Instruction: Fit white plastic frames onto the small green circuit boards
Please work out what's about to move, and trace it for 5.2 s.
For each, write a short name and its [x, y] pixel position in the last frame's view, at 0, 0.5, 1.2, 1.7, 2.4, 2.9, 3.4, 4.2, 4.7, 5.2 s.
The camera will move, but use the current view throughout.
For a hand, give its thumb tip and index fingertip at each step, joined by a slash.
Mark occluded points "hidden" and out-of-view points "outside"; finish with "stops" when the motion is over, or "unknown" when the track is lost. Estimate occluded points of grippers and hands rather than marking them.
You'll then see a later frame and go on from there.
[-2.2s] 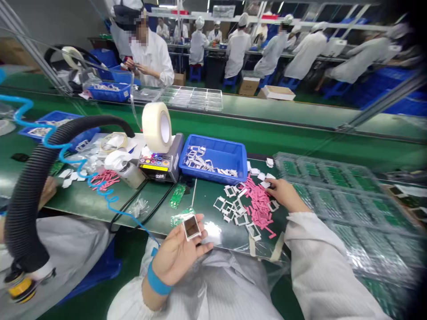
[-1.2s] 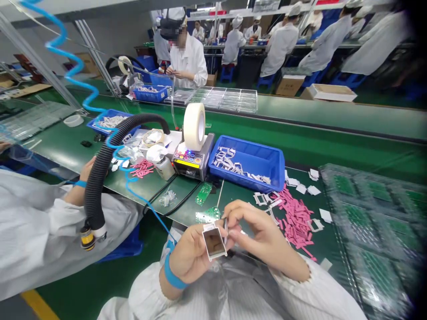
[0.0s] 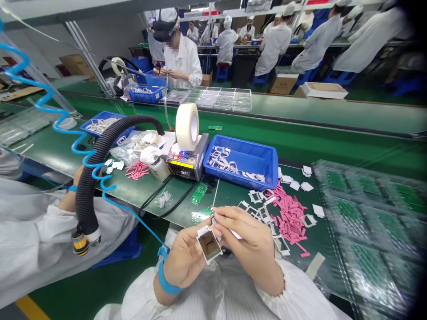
white plastic frame with dark screen: [209, 244] [197, 227] [194, 225] [197, 231] [196, 217] [201, 231] [201, 222] [195, 231] stops
white backing plate: [217, 231] [210, 217] [207, 215] [210, 217] [209, 208] [215, 218] [209, 224] [197, 231] [196, 231] [194, 228]
left hand: [202, 247]/[216, 235] [191, 224]/[205, 216] [188, 225]/[203, 216] [191, 231]/[206, 222] [190, 215]/[203, 209] [192, 231]/[209, 223] [198, 227]/[204, 208] [194, 238]/[196, 217] [189, 240]/[190, 216] [192, 237]/[194, 216]
right hand: [220, 223]/[212, 223] [232, 217]/[228, 216] [227, 225]/[230, 233] [216, 212]/[215, 223] [234, 227]/[229, 224] [217, 210]/[211, 213] [223, 235]/[211, 226] [208, 251]/[194, 230] [214, 242]/[200, 230] [206, 237]/[194, 229]

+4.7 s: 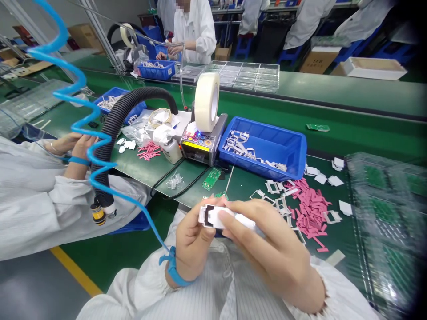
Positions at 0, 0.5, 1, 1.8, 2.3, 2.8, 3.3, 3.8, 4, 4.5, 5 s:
white plastic frame with dark screen: [209, 216] [211, 213] [220, 209] [221, 211] [219, 212] [220, 216] [209, 207] [194, 212] [178, 208] [120, 218] [174, 200]
white backing plate: [216, 217] [213, 214] [219, 208] [221, 209] [219, 210] [220, 214] [208, 206] [193, 211] hidden hidden hidden
pink rubber connector strip: hidden hidden hidden [292, 186] [286, 183] [230, 223] [216, 214] hidden hidden hidden hidden
left hand: [207, 224]/[209, 200] [209, 221]/[211, 201] [213, 205]/[221, 200] [215, 207]/[226, 200] [212, 206]/[224, 201] [215, 212]/[226, 204] [203, 206]/[211, 196] [193, 224]/[199, 211] [176, 217]/[177, 206] [116, 220]/[111, 208] [171, 203]/[173, 196]
right hand: [237, 230]/[223, 217] [228, 224]/[216, 215] [248, 200]/[243, 184] [299, 187]/[295, 188] [288, 184]/[285, 190] [247, 213]/[235, 222] [210, 218]/[216, 202] [198, 218]/[195, 211] [179, 210]/[180, 200] [203, 154]/[205, 163] [186, 204]/[191, 210]

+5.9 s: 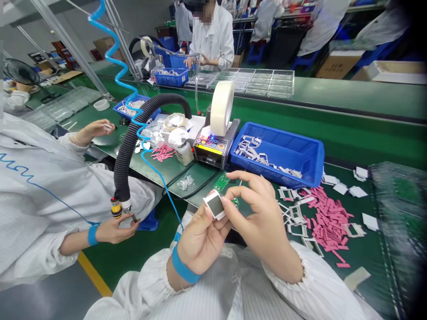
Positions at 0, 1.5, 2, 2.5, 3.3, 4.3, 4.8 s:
white plastic frame with dark screen: [216, 205] [196, 212] [205, 215] hidden hidden hidden hidden
small green circuit board: hidden [223, 204] [215, 210] [214, 220] [221, 244] [250, 196] [353, 126]
left hand: [212, 205]/[212, 192] [191, 206]/[200, 198] [214, 218]/[214, 204] [220, 238]/[219, 224] [207, 228]/[226, 253] [242, 204]/[240, 193] [205, 202]/[202, 195]
right hand: [226, 196]/[226, 203] [230, 206]/[230, 199] [229, 225]/[221, 201] [220, 248]/[215, 217] [238, 240]/[223, 225] [240, 217]/[237, 208] [331, 135]/[335, 133]

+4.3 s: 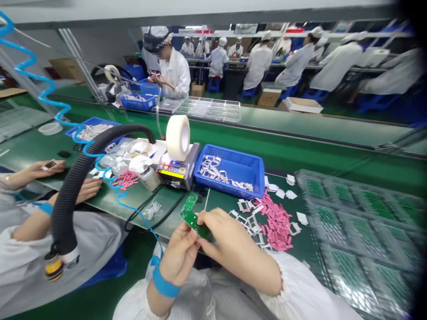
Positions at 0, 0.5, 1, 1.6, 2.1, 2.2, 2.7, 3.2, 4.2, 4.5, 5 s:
small green circuit board: [195, 223] [272, 148] [281, 162] [281, 162] [281, 162] [281, 162] hidden hidden hidden hidden hidden
white plastic frame: hidden hidden hidden [185, 220] [163, 232] [163, 234] [151, 245] [99, 263] [65, 272] [91, 311] outside
dark glass screen: hidden hidden hidden hidden hidden hidden hidden hidden [64, 290] [108, 301] [169, 294]
left hand: [199, 227]/[199, 215] [171, 229]/[169, 221] [184, 224]/[184, 218] [187, 221]/[194, 219] [164, 230]/[169, 226] [164, 232]/[168, 227] [152, 245]/[155, 237] [95, 264]/[99, 252] [72, 270]/[73, 266] [81, 305]/[112, 286] outside/[167, 315]
right hand: [200, 240]/[197, 231] [266, 153]/[268, 151] [219, 170]/[220, 166] [189, 238]/[187, 239] [205, 199]/[196, 195] [210, 206]/[201, 199] [214, 203]/[214, 198] [210, 198]/[208, 197] [55, 287]/[51, 304] [115, 311]/[89, 297] [180, 288]/[156, 281]

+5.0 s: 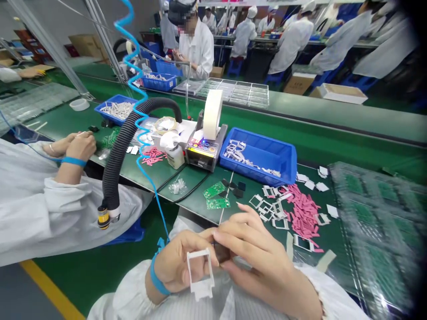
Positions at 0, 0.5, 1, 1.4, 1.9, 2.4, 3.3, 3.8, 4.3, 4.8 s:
white plastic frame: [201, 273] [242, 275] [243, 263] [239, 264] [216, 233] [222, 248] [238, 275] [233, 252] [216, 237] [218, 233]
dark glass screen: [222, 252] [246, 242] [248, 238] [248, 241] [222, 219] [239, 232] [244, 244] [239, 231] [230, 222] [233, 219]
left hand: [190, 281]/[217, 269] [244, 300]/[254, 262] [247, 294]/[251, 253] [241, 290]/[245, 250] [215, 232]/[222, 222] [220, 248]/[233, 241] [239, 304]/[250, 265] [233, 266]/[241, 246] [211, 237]/[223, 229] [213, 231]/[227, 224]
right hand: [228, 249]/[213, 239] [253, 229]/[252, 235] [251, 225]/[249, 230] [248, 229]/[245, 234] [245, 222]/[242, 222] [231, 246]/[234, 229] [249, 230]/[250, 237] [248, 229]/[249, 240] [236, 221]/[233, 209] [238, 224]/[237, 209]

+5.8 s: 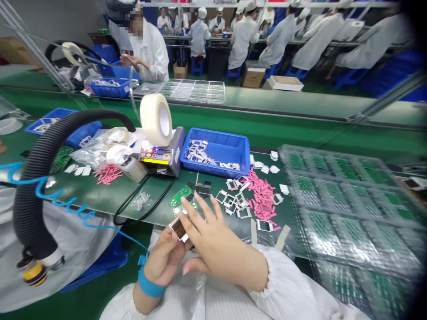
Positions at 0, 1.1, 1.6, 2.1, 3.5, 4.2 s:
white plastic frame: [180, 228] [186, 240] [175, 263] [179, 237] [178, 251] [181, 259]
dark glass screen: [179, 228] [186, 239] [175, 261] [179, 235] [176, 247] hidden
white backing plate: hidden [239, 196] [186, 235] [183, 217] [183, 249] [182, 257]
left hand: [176, 229]/[182, 215] [179, 237]/[196, 227] [166, 272]/[187, 250] [173, 243]/[187, 223] [170, 241]/[195, 248] [179, 244]/[193, 248]
right hand: [173, 279]/[176, 215] [237, 198]/[232, 185] [189, 230]/[178, 221] [190, 213]/[190, 220] [192, 260]/[177, 255] [190, 275]/[179, 260]

